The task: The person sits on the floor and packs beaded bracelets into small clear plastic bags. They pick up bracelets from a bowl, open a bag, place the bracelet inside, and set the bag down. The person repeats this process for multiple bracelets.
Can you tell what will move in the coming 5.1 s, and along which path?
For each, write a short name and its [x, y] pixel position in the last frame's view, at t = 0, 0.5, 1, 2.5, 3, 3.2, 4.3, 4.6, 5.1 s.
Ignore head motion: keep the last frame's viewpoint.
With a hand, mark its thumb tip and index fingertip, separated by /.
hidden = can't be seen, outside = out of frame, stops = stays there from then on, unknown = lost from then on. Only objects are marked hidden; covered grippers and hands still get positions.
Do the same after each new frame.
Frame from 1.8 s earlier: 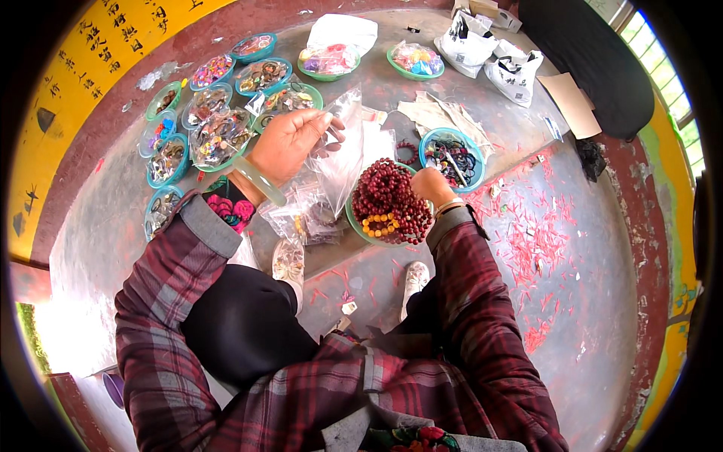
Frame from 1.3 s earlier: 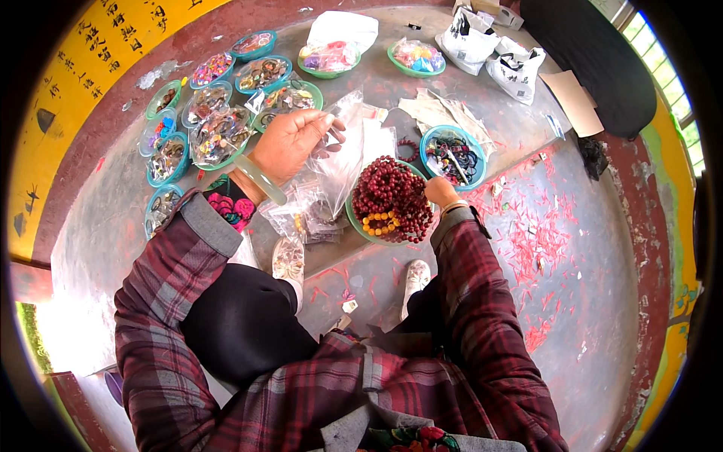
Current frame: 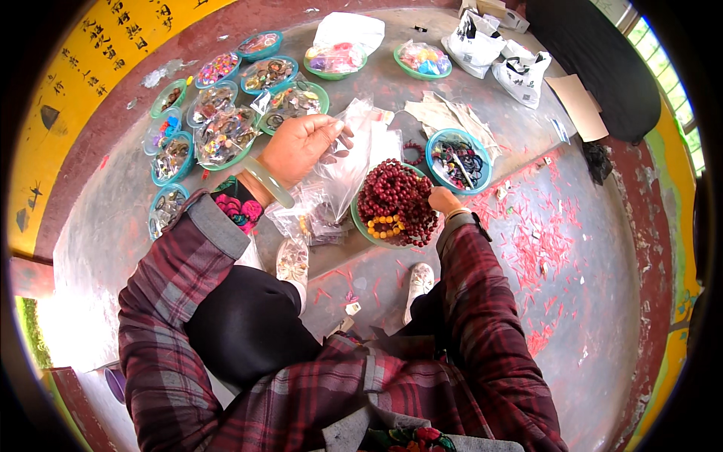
clear plastic bag: [345, 162] [342, 161] [353, 181] [386, 173] [226, 209] [208, 249] [240, 259] [232, 267] [235, 266]
left hand: [339, 125]/[350, 136] [337, 127]/[348, 137] [344, 143]/[358, 156] [348, 129]/[358, 143] [199, 209]/[212, 214] [192, 237]/[203, 244] [226, 245]/[224, 241] [248, 282]/[248, 275] [241, 288]/[243, 286]
right hand: [430, 199]/[432, 200] [430, 190]/[425, 185] [408, 155]/[400, 139] [417, 150]/[409, 155] [419, 160]/[411, 173] [411, 168]/[406, 181] [389, 192]/[390, 201] [388, 196]/[389, 203] [376, 217]/[377, 226]

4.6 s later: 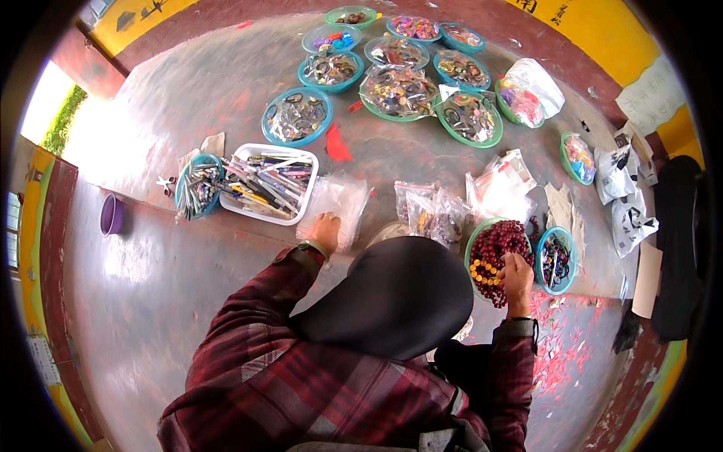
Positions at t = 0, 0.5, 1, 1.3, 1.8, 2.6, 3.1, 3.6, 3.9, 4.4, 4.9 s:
clear plastic bag: [337, 209] [338, 209] [338, 209] [336, 210] [338, 209] [347, 196] [347, 196] [347, 196] [347, 196] hidden hidden
clear plastic bag: hidden hidden hidden hidden hidden hidden hidden hidden [429, 213] [442, 222] [446, 224]
left hand: [332, 229]/[336, 223] [319, 228]/[321, 228] [323, 227]/[324, 225] [318, 235]/[317, 235] [351, 209]/[342, 188] [354, 215]/[343, 191] [397, 210]/[398, 195] [429, 250]/[441, 238] [426, 239]/[432, 235] [437, 216]/[441, 211] [452, 214]/[455, 210]
right hand: [510, 255]/[503, 260] [495, 266]/[488, 272] [490, 267]/[485, 274] [488, 268]/[484, 276] [485, 270]/[482, 278] [475, 279]/[476, 288] [472, 279]/[474, 286] [462, 284]/[466, 289] [461, 284]/[466, 289] [470, 281]/[471, 286] [474, 273]/[473, 277]

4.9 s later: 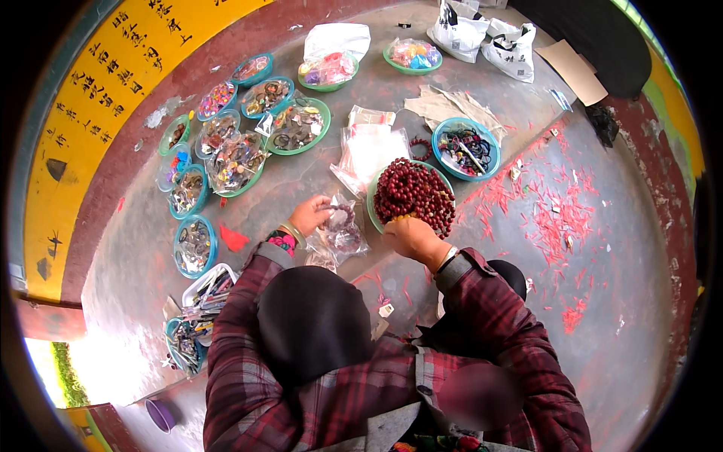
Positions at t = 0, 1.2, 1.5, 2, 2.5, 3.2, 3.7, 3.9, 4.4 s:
clear plastic bag: [341, 220] [388, 170] [379, 174] [375, 159] [366, 163] [356, 167] [363, 165] [369, 164] [369, 162]
dark red bead bracelet: [338, 218] [386, 168] [393, 194] [426, 183] [423, 180] [421, 193] [429, 197] [433, 199] hidden
left hand: [332, 212]/[333, 206] [382, 128]/[376, 129] [382, 124]/[378, 120] [355, 110]/[355, 111] [350, 118]/[350, 118] [340, 125]/[338, 125] [350, 123]/[349, 124] [357, 121]/[353, 124] [338, 121]/[346, 125]
right hand: [385, 237]/[391, 239] [425, 165]/[407, 162] [410, 170]/[385, 174] [430, 166]/[427, 162] [425, 171]/[426, 168] [420, 189]/[431, 186] [431, 181]/[432, 185] [435, 190]/[438, 195] [409, 160]/[388, 169]

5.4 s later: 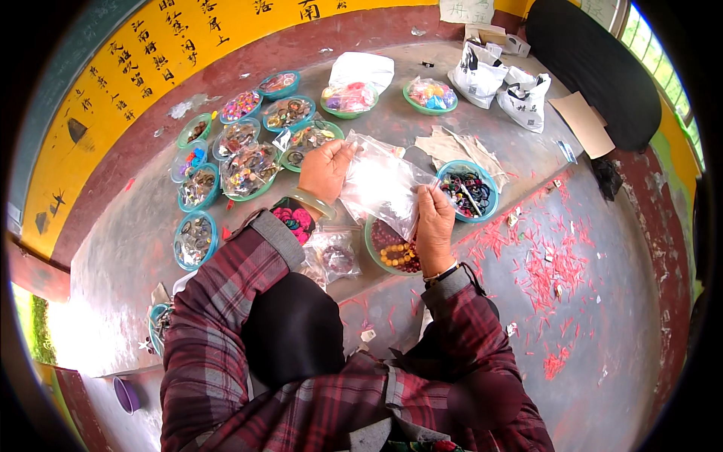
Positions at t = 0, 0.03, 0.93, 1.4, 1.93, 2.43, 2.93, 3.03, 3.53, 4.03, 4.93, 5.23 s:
clear plastic bag: [384, 184] [383, 184] [397, 218] [394, 208] [298, 204] [234, 285] [258, 283] [258, 284] [253, 287] [252, 291] [253, 290] [252, 279]
left hand: [353, 147]/[358, 153] [353, 146]/[359, 152] [370, 193]/[369, 197] [363, 175]/[367, 179] [279, 190]/[284, 193] [226, 276]/[230, 280] [242, 269]/[243, 270] [242, 269]/[243, 271] [261, 287]/[260, 284] [262, 304]/[263, 303] [277, 291]/[256, 283] [282, 291]/[265, 278]
right hand: [423, 190]/[414, 190] [424, 190]/[416, 189] [426, 184]/[422, 187] [428, 189]/[425, 191] [434, 189]/[428, 191] [412, 211]/[406, 214] [407, 229]/[402, 231] [405, 230]/[401, 233] [395, 237]/[392, 241] [389, 246]/[387, 251] [387, 255]/[386, 259] [388, 260]/[389, 265]

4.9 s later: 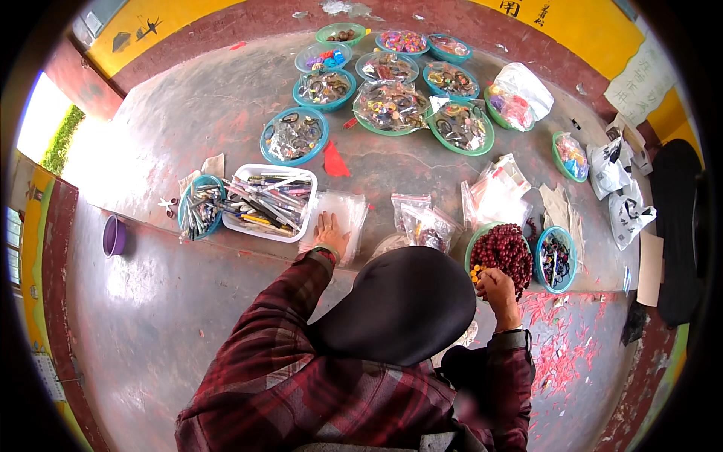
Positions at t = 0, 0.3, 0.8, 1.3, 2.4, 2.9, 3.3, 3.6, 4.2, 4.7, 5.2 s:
clear plastic bag: [427, 226] [427, 226] [427, 226] [427, 226] [436, 236] [482, 217] [530, 239] [548, 248] [539, 243] [557, 224] [556, 229]
dark red bead bracelet: [429, 237] [429, 237] [429, 237] [429, 237] [434, 247] [479, 217] [531, 240] [547, 250] [534, 259] [516, 258] [497, 270]
left hand: [349, 234]/[332, 214] [353, 237]/[343, 215] [350, 226]/[340, 209] [416, 217]/[407, 213] [423, 245]/[429, 238] [476, 193]/[480, 197] [541, 201]/[541, 216] [568, 206]/[560, 215] [571, 214]/[558, 217] [575, 193]/[565, 194] [576, 204]/[565, 205]
right hand: [485, 276]/[480, 278] [482, 280]/[478, 284] [478, 281]/[474, 288] [471, 281]/[471, 286] [462, 290]/[464, 292] [482, 265]/[479, 256] [540, 263]/[530, 240] [559, 262]/[553, 241] [536, 253]/[525, 239] [519, 261]/[516, 256] [495, 268]/[495, 266]

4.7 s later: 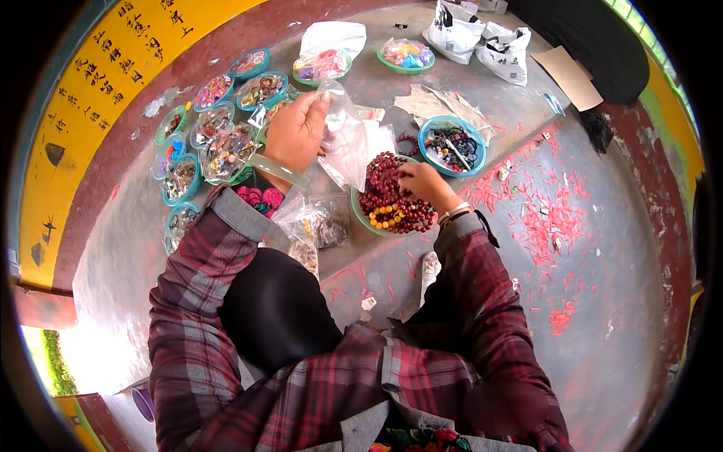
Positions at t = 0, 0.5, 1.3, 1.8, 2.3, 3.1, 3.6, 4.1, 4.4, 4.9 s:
clear plastic bag: [342, 136] [347, 139] [345, 140] [350, 141] [373, 152] [367, 136] [377, 158] [384, 160] [383, 167] [292, 151]
dark red bead bracelet: [391, 181] [393, 202] [416, 182] [411, 177] hidden hidden hidden hidden hidden hidden
left hand: [328, 98]/[337, 104] [339, 104]/[346, 111] [339, 107]/[345, 112] [344, 108]/[348, 114] [341, 111]/[357, 124] [331, 119]/[341, 116] [350, 135]/[358, 137] [358, 133]/[364, 139] [360, 140]/[363, 145] [259, 144]/[267, 145]
right hand: [399, 181]/[395, 179] [391, 202]/[392, 200] [420, 170]/[419, 166] [416, 160]/[417, 155] [410, 136]/[393, 136] [424, 132]/[418, 123] [401, 144]/[397, 126] [422, 133]/[410, 134] [427, 133]/[413, 133] [442, 132]/[423, 135]

